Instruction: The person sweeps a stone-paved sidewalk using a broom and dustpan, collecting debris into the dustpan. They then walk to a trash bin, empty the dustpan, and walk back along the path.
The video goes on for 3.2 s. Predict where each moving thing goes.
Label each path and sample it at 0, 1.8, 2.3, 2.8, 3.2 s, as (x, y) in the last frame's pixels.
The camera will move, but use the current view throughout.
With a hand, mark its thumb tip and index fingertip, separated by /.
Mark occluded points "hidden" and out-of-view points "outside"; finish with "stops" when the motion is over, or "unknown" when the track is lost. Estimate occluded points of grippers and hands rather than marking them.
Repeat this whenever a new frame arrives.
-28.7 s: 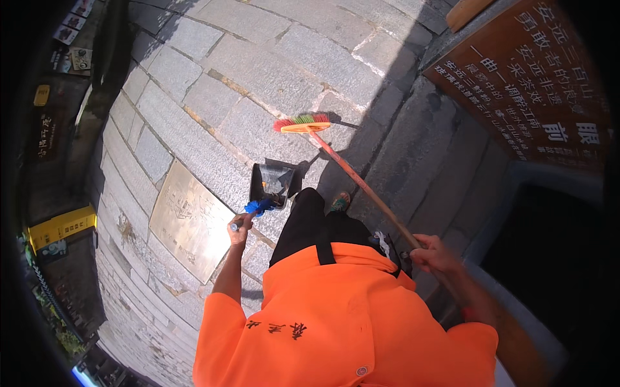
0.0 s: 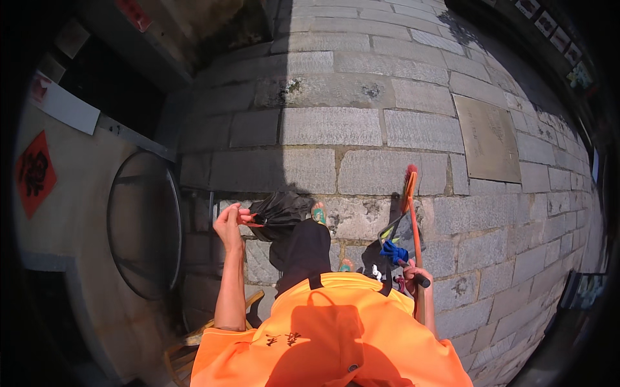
orange broom with red and green bristles: (415, 224) (358, 0) outside outside outside
black long-handled dustpan: (397, 242) (349, 4) outside outside outside
black trash bag: (281, 214) outside outside outside outside
left hand: (235, 206)/(240, 203) outside outside outside outside
right hand: (414, 270)/(410, 260) outside/(358, 8) outside outside outside

